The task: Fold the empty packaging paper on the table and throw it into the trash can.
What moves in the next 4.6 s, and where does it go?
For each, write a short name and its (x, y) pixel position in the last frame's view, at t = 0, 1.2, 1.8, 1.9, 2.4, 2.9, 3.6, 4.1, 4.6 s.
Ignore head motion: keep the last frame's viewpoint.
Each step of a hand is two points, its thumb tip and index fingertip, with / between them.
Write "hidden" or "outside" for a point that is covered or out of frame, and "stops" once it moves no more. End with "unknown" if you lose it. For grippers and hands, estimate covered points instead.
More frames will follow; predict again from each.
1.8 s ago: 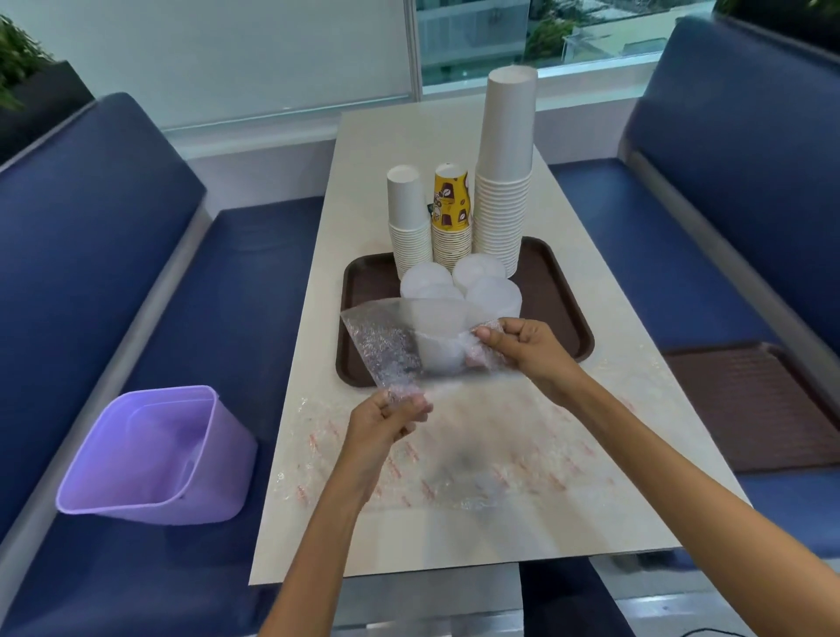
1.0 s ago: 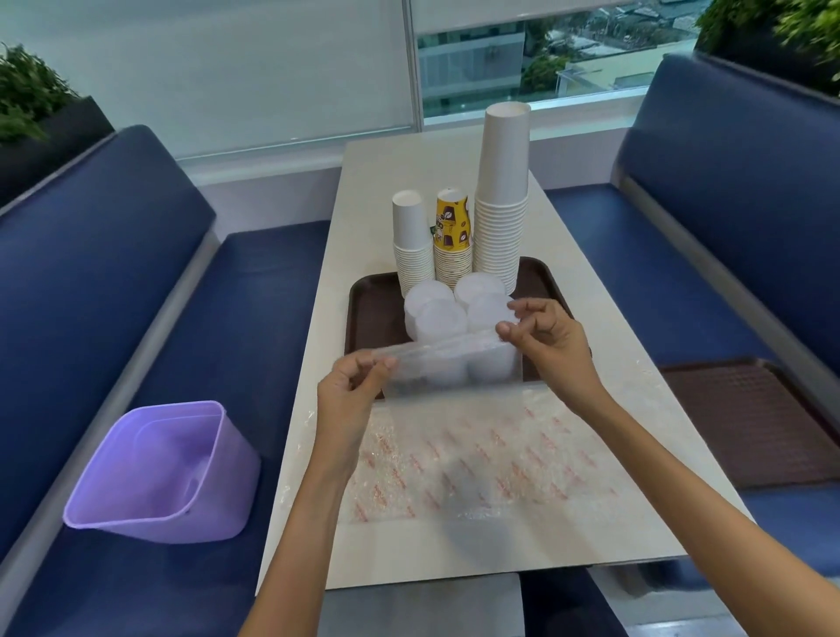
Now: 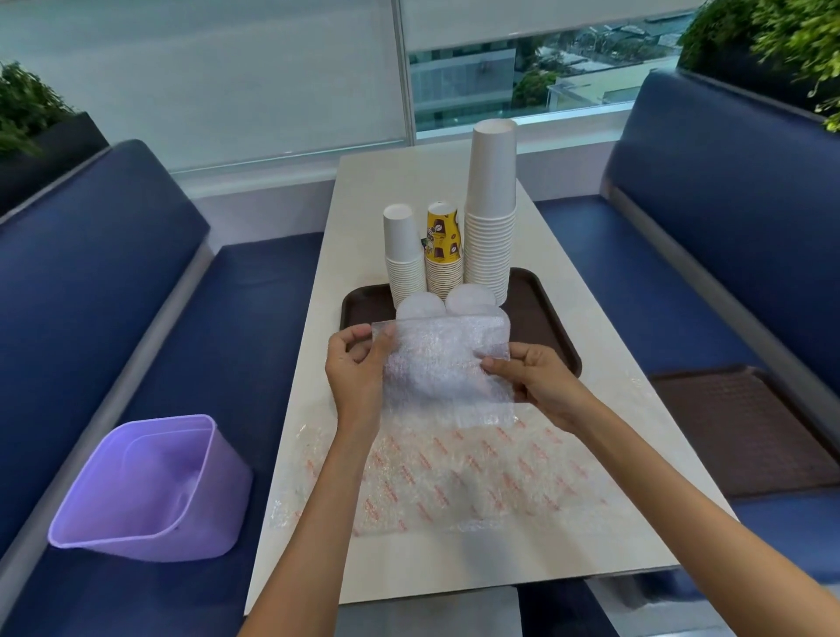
clear plastic sleeve: (444, 372) (453, 387) (451, 389) (445, 387) (379, 398) (241, 417) (125, 479) (180, 480) (180, 480)
left hand: (389, 326)/(371, 324) (395, 399)/(412, 390) (442, 397)/(438, 376) (438, 401)/(434, 399) (350, 426)/(354, 425) (239, 430)/(240, 434) (124, 492)/(123, 490) (141, 469)/(114, 458) (291, 417)/(286, 401)
right hand: (482, 361)/(473, 353) (486, 372)/(481, 375) (447, 377)/(439, 371) (444, 370)/(436, 364) (397, 368)/(405, 373) (241, 402)/(238, 400) (189, 453)/(188, 455) (194, 454)/(195, 457) (298, 405)/(293, 407)

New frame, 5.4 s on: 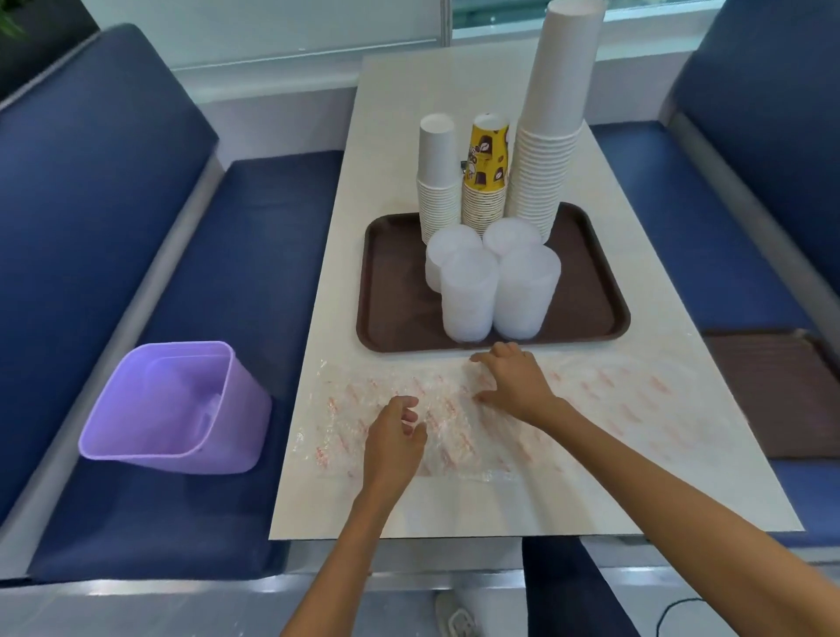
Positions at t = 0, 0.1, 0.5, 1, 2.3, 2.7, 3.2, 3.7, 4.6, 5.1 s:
clear plastic sleeve: hidden hidden hidden (458, 361) (476, 303) (502, 285) (506, 271) (524, 280) (468, 331) (489, 350)
left hand: (420, 419)/(415, 398) (420, 417)/(415, 396) (418, 413)/(413, 392) (412, 376)/(420, 382) (378, 216)/(380, 213) (398, 145)/(405, 159) (411, 135)/(422, 162) (459, 227)/(463, 212) (406, 303)/(422, 295) (431, 312)/(443, 304)
right hand: (470, 390)/(471, 350) (475, 384)/(472, 353) (480, 378)/(478, 353) (480, 346)/(488, 351) (555, 200)/(547, 206) (597, 111)/(598, 171) (584, 141)/(590, 112) (612, 138)/(630, 117) (525, 299)/(509, 281) (588, 263)/(545, 265)

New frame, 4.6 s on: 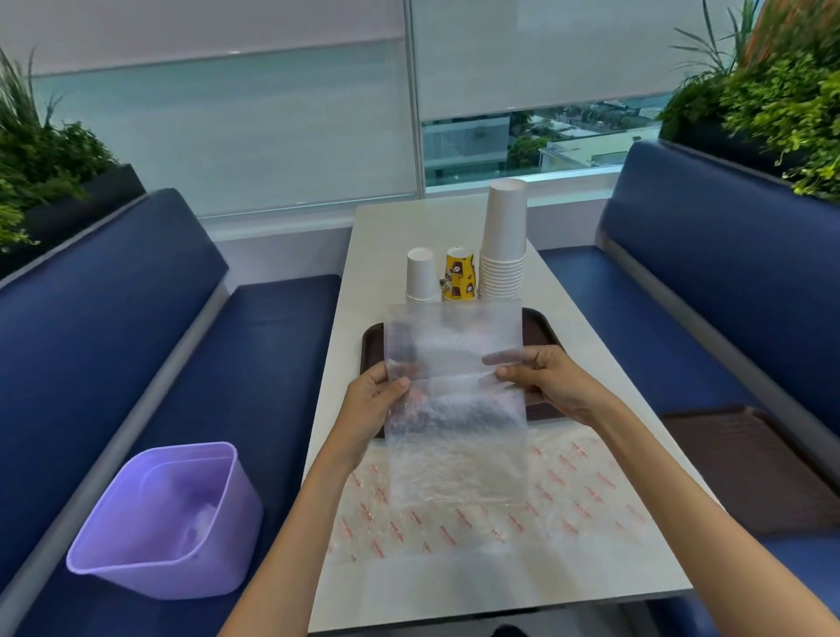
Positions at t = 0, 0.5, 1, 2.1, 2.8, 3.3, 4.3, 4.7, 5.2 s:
clear plastic sleeve: (455, 401) (473, 418) (516, 416) (540, 411) (499, 437) (405, 435) (244, 465) (174, 479) (184, 524)
left hand: (405, 381)/(418, 374) (425, 390)/(434, 381) (476, 388)/(483, 380) (515, 425)/(513, 414) (449, 445)/(465, 422) (384, 457)/(373, 431) (230, 488)/(216, 467) (160, 496)/(154, 496) (154, 528)/(134, 523)
right hand: (495, 373)/(482, 360) (538, 344)/(508, 348) (541, 377)/(536, 382) (576, 411)/(567, 398) (529, 403)/(516, 419) (418, 412)/(416, 414) (245, 441)/(245, 436) (189, 460)/(187, 447) (182, 506)/(203, 481)

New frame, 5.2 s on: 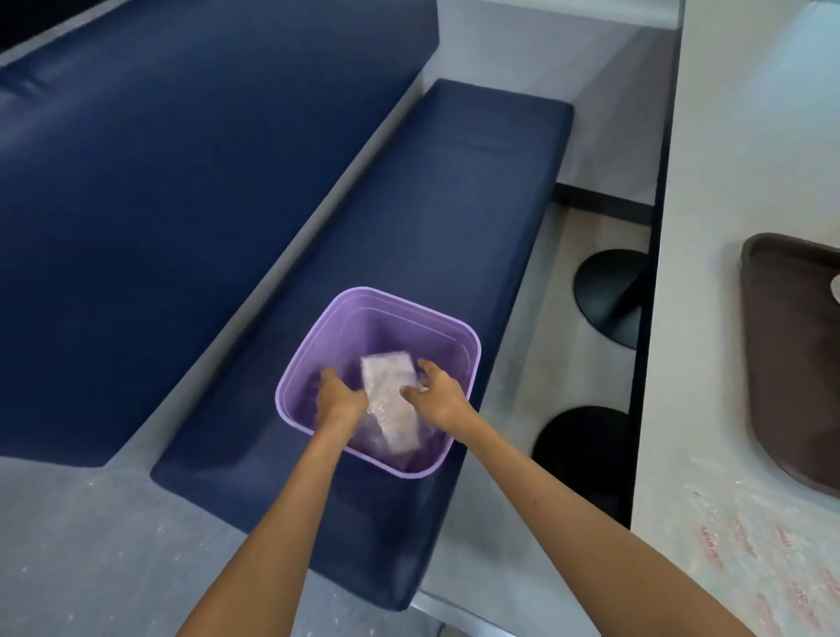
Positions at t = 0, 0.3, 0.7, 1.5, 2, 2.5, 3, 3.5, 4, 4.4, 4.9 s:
clear plastic sleeve: (390, 398) (411, 412) (411, 412) hidden hidden hidden hidden hidden hidden hidden hidden
left hand: (361, 391)/(335, 369) (373, 370)/(362, 344) (641, 420)/(650, 396) outside outside outside outside outside unknown
right hand: (402, 386)/(420, 357) (437, 374)/(424, 358) (690, 440)/(666, 420) outside outside outside outside outside unknown

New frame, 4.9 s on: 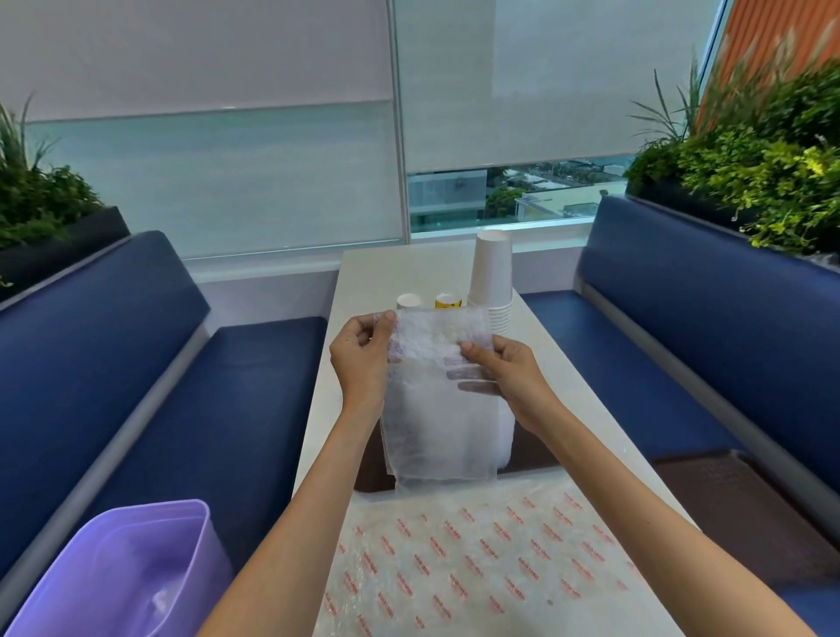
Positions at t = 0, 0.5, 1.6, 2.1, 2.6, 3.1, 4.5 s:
clear plastic sleeve: (441, 401) (454, 395) (451, 430) (460, 424) (457, 426) (459, 426) (399, 470)
left hand: (389, 313)/(390, 320) (425, 369)/(427, 362) (422, 386)/(423, 383) (406, 376)/(421, 369) (427, 406)/(429, 400) (435, 417)/(430, 400) (372, 489)/(374, 481)
right hand: (460, 344)/(454, 341) (480, 341)/(471, 337) (514, 362)/(478, 378) (488, 388)/(484, 392) (473, 398)/(469, 394) (475, 413)/(474, 400) (402, 440)/(410, 421)

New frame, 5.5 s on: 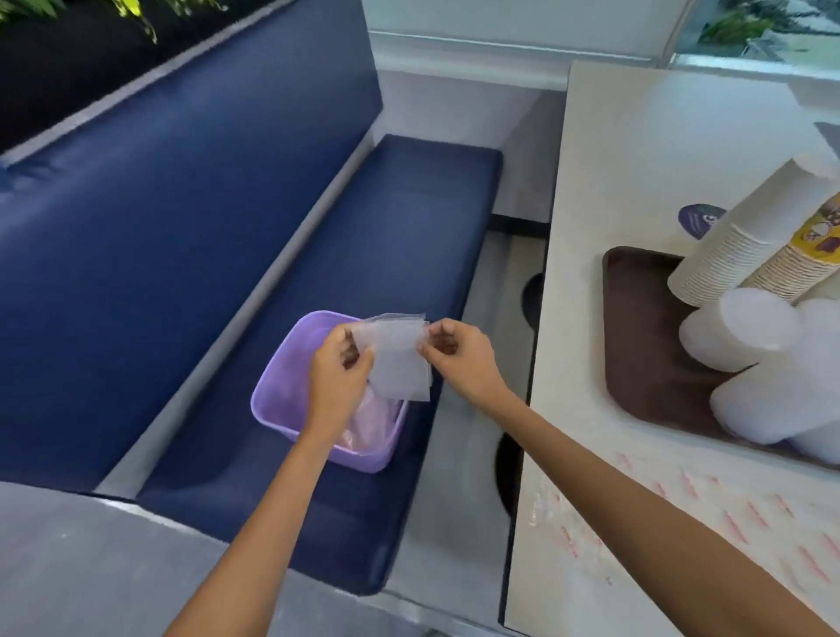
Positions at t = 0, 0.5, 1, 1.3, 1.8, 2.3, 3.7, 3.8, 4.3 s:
clear plastic sleeve: (396, 356) (346, 392) (366, 416) (366, 416) hidden hidden hidden hidden hidden
clear wrapper with red print: (709, 519) (709, 519) (709, 519) (709, 519) (709, 519) (709, 519) (750, 452) (746, 433) (726, 378)
left hand: (366, 350)/(371, 337) (309, 389)/(300, 358) (305, 397)/(308, 371) (361, 384)/(366, 354) (638, 460)/(644, 435) (746, 520)/(737, 477) (835, 383)/(827, 374) (798, 380)/(766, 398) outside
right hand: (419, 346)/(420, 341) (363, 380)/(359, 379) (353, 388)/(358, 387) (385, 354)/(376, 354) (673, 439)/(658, 423) (794, 528)/(778, 488) outside outside outside

